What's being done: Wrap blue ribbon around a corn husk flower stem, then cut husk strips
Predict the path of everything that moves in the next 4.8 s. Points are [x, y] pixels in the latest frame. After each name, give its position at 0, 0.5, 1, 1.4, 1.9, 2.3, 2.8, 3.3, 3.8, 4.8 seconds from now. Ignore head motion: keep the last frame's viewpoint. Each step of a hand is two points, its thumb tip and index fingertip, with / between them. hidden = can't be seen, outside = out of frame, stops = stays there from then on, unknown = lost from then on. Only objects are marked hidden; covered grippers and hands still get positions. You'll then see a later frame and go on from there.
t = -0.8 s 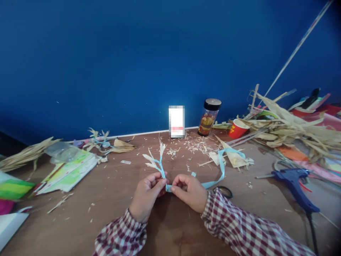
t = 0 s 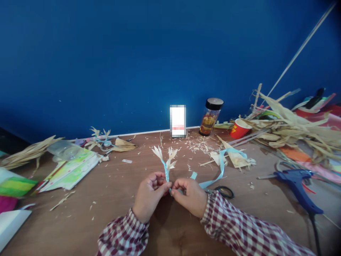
left hand: [172, 183]/[167, 177] [171, 181]/[172, 177] [172, 181]/[172, 178] [173, 182]/[170, 180] [172, 182]/[168, 180] [170, 180]/[174, 178] [172, 182]/[174, 183] [172, 183]/[172, 188] [173, 183]/[172, 188] [173, 185]/[176, 183]

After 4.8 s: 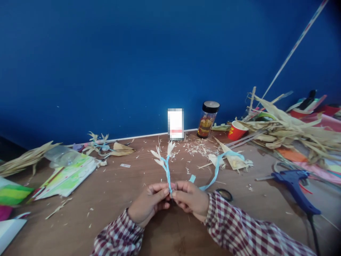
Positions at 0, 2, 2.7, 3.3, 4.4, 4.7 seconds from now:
corn husk flower with blue-wrapped stem: [167, 170] [149, 167] [153, 167] [158, 169] stops
long light blue ribbon: [216, 172] [208, 161] [213, 176] [224, 178] [218, 178] [216, 177]
broad tapered corn husk leaf: [234, 161] [248, 150] [253, 154] [263, 157] stops
left hand: [171, 189]/[175, 187] [157, 178]/[154, 180] [161, 179]/[158, 182] [165, 182]/[163, 183] stops
right hand: [170, 194]/[171, 196] [261, 138]/[257, 137] [244, 166]/[234, 148] [165, 188]/[166, 189] [166, 188]/[167, 193] [166, 188]/[168, 194]

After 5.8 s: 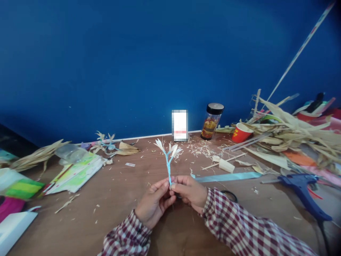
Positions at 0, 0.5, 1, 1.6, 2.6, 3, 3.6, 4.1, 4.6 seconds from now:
corn husk flower with blue-wrapped stem: [168, 165] [168, 166] [168, 166] [167, 167] [161, 165] [162, 167] [158, 168] [155, 169] [147, 168]
left hand: [171, 183]/[174, 178] [170, 185]/[172, 184] [171, 188]/[171, 188] [172, 187]/[171, 188] [166, 181]/[168, 176] [167, 181]/[168, 177] [164, 179]/[165, 175] [160, 176]/[161, 173] [153, 173]/[153, 170]
right hand: [169, 185]/[171, 189] [168, 186]/[173, 194] [168, 188]/[175, 194] [168, 188]/[174, 193] [168, 188]/[171, 194] [168, 189]/[171, 194] [168, 192]/[170, 196] [175, 179]/[170, 177] [166, 201]/[158, 191]

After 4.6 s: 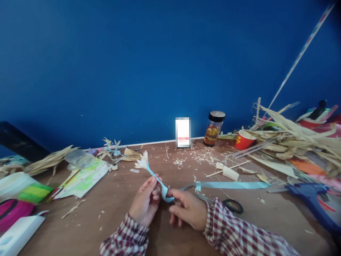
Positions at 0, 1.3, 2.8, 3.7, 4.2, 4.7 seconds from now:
corn husk flower with blue-wrapped stem: [152, 174] [115, 169] [119, 158] [108, 166] [108, 166] [140, 160]
long light blue ribbon: [221, 185] [174, 166] [161, 183] [163, 157] [149, 133] [161, 149]
left hand: [158, 179]/[158, 176] [122, 178]/[123, 170] [134, 161]/[134, 161] [120, 168]/[121, 167] [118, 171]/[119, 173] [143, 164]/[144, 164]
right hand: [171, 208]/[162, 198] [217, 151]/[216, 154] [158, 164]/[158, 163] [161, 142]/[162, 140] [156, 122]/[153, 118] [158, 180]/[153, 172]

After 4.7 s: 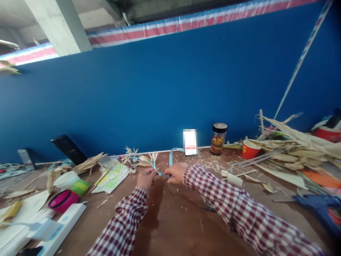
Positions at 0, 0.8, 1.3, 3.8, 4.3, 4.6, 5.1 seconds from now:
small rectangular corn husk piece: [235, 181] [235, 181] [235, 181] [235, 181] [235, 181] [235, 174] [192, 198]
left hand: [157, 169]/[157, 169] outside/[197, 255] outside unknown
right hand: [168, 182]/[165, 176] outside outside unknown

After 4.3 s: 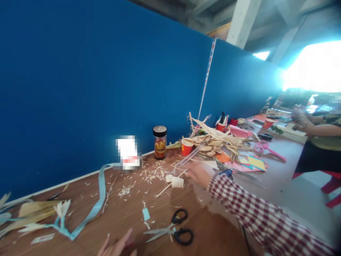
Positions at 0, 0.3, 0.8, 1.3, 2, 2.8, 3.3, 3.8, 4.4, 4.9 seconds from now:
small rectangular corn husk piece: [177, 183] [177, 179] [128, 244] [130, 241] [119, 238] [129, 234] [129, 228] [127, 230] [128, 232] [131, 232]
right hand: [189, 172]/[189, 171] [178, 180]/[178, 181] [123, 248]/[129, 244] [133, 226]/[132, 233] [133, 236]/[134, 241] [129, 239]/[129, 241] [131, 233]/[132, 233] [132, 232]/[135, 233] [132, 233]/[136, 231] [133, 232]/[146, 218]

